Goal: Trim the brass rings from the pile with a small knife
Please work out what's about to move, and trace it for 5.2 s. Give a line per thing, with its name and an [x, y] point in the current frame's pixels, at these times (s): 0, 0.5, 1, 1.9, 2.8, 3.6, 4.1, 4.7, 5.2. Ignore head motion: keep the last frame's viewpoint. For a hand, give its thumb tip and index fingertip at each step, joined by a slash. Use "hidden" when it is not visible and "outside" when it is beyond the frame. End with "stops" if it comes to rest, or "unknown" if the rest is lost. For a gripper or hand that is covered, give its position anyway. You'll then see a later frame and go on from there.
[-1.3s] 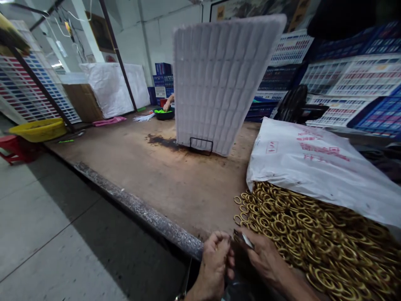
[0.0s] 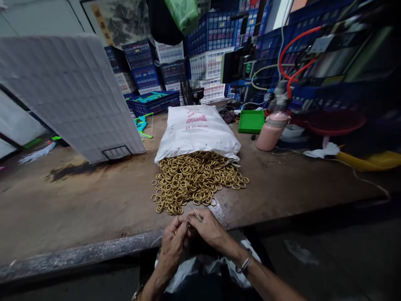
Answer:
small knife with white handle: [188, 213] [195, 217] [188, 223] [210, 203] [213, 201] [199, 212] [190, 211] [190, 219] [191, 211]
brass ring: [186, 219] [184, 218] [179, 222] [179, 224] hidden hidden hidden hidden hidden
brass ring: hidden hidden hidden hidden hidden [185, 215] [180, 217] [179, 217] [178, 226]
left hand: [189, 219]/[189, 230] [182, 219]/[184, 225] [181, 219]/[181, 224] [178, 224]/[183, 235] [186, 217]/[188, 216] [185, 214]/[186, 216] [182, 218]/[183, 223] [179, 216]/[180, 223] [177, 223]/[178, 233]

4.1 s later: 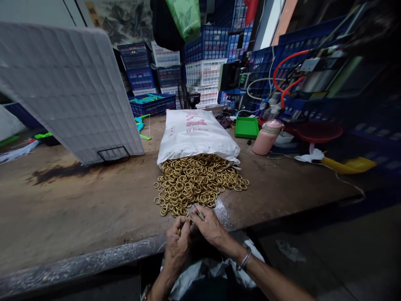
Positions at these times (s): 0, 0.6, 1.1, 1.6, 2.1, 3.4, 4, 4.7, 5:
small knife with white handle: [199, 213] [197, 221] [196, 213] [182, 205] [192, 208] [200, 209] [190, 221] [185, 206] [182, 204]
handful of brass rings: hidden hidden hidden [174, 243] [173, 232] hidden hidden [175, 245] [171, 243]
brass ring: [189, 219] [189, 220] [189, 228] hidden hidden hidden hidden hidden hidden
left hand: [192, 220]/[192, 225] [190, 218]/[189, 225] [188, 225]/[189, 236] [178, 225]/[179, 227] [175, 217]/[175, 222] [188, 216]/[188, 223] [186, 215]/[185, 222] [177, 225]/[180, 231] [172, 226]/[177, 228]
right hand: [192, 212]/[194, 219] [199, 224]/[194, 225] [205, 222]/[196, 215] [191, 207]/[183, 201] [198, 214]/[188, 207] [193, 209]/[190, 215] [199, 227]/[190, 222] [191, 210]/[184, 202] [189, 207]/[183, 202]

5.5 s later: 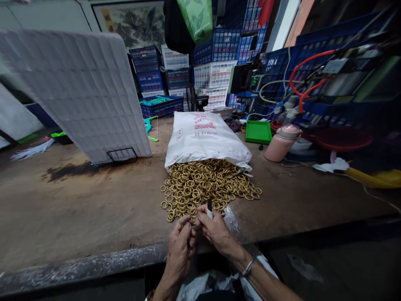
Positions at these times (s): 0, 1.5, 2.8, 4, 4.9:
small knife with white handle: hidden [197, 229] [197, 213] [207, 211] [202, 227]
left hand: [191, 221]/[191, 219] [193, 226]/[193, 234] [173, 228]/[176, 232] [196, 221]/[196, 222] [193, 221]/[192, 228]

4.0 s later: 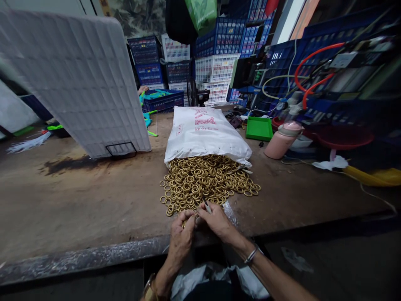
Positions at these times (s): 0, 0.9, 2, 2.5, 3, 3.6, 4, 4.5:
small knife with white handle: [207, 206] [201, 221] [196, 210] [187, 213] [209, 203] [208, 209] [206, 209] [199, 220]
left hand: [195, 215]/[195, 216] [193, 215]/[192, 222] [193, 256]/[191, 259] [203, 246]/[203, 242] [201, 253]/[203, 263] [200, 214]/[202, 219] [199, 215]/[200, 223] [195, 215]/[194, 221]
right hand: [198, 208]/[200, 214] [207, 225]/[197, 221] [201, 215]/[192, 204] [193, 217]/[188, 213] [202, 201]/[201, 208] [201, 207]/[205, 218] [199, 207]/[203, 217] [207, 226]/[199, 222]

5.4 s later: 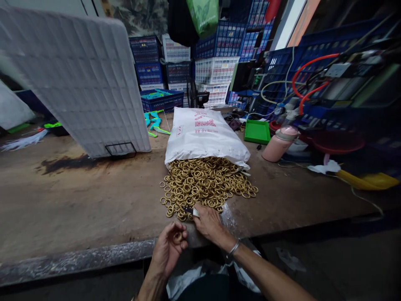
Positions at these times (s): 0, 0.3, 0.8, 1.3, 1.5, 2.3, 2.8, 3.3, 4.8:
small knife with white handle: [193, 212] [202, 210] [203, 213] [207, 210] [201, 222] [179, 205] [180, 201] [204, 206] [200, 213]
handful of brass rings: hidden hidden hidden hidden hidden [178, 247] [174, 238] hidden hidden
brass ring: hidden hidden hidden hidden hidden hidden hidden [191, 213] [188, 229]
left hand: [177, 222]/[180, 227] [189, 221]/[188, 217] [195, 218]/[194, 224] [194, 220]/[195, 227] [195, 218]/[194, 224] [181, 228]/[184, 234] [178, 219]/[179, 223] [190, 212]/[190, 216] [185, 229]/[188, 238]
right hand: [198, 215]/[195, 213] [197, 211]/[198, 215] [193, 215]/[195, 220] [199, 211]/[199, 222] [201, 224]/[198, 226] [187, 208]/[183, 204] [188, 205]/[184, 201] [194, 208]/[196, 214] [206, 220]/[198, 215]

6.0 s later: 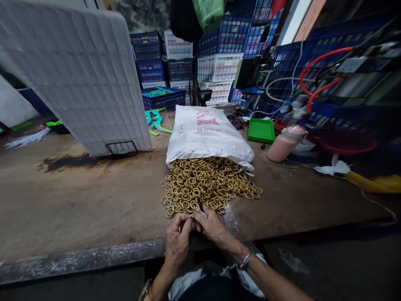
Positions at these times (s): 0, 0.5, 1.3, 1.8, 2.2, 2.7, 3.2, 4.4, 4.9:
small knife with white handle: [202, 211] [202, 212] [196, 223] [195, 223] [197, 223] [191, 212] [203, 204] [208, 205] [207, 205]
handful of brass rings: hidden hidden hidden hidden hidden [184, 245] [182, 236] hidden hidden
left hand: [192, 218]/[193, 223] [194, 217]/[194, 227] [192, 220]/[192, 225] [191, 220]/[191, 225] [191, 223]/[190, 231] [187, 227]/[194, 235] [187, 220]/[187, 221] [200, 212]/[198, 214] [200, 214]/[197, 218]
right hand: [194, 211]/[198, 224] [194, 214]/[197, 220] [203, 228]/[197, 226] [204, 229]/[197, 224] [202, 229]/[194, 226] [200, 217]/[194, 209] [203, 208]/[197, 206] [200, 207]/[201, 213] [203, 207]/[200, 212]

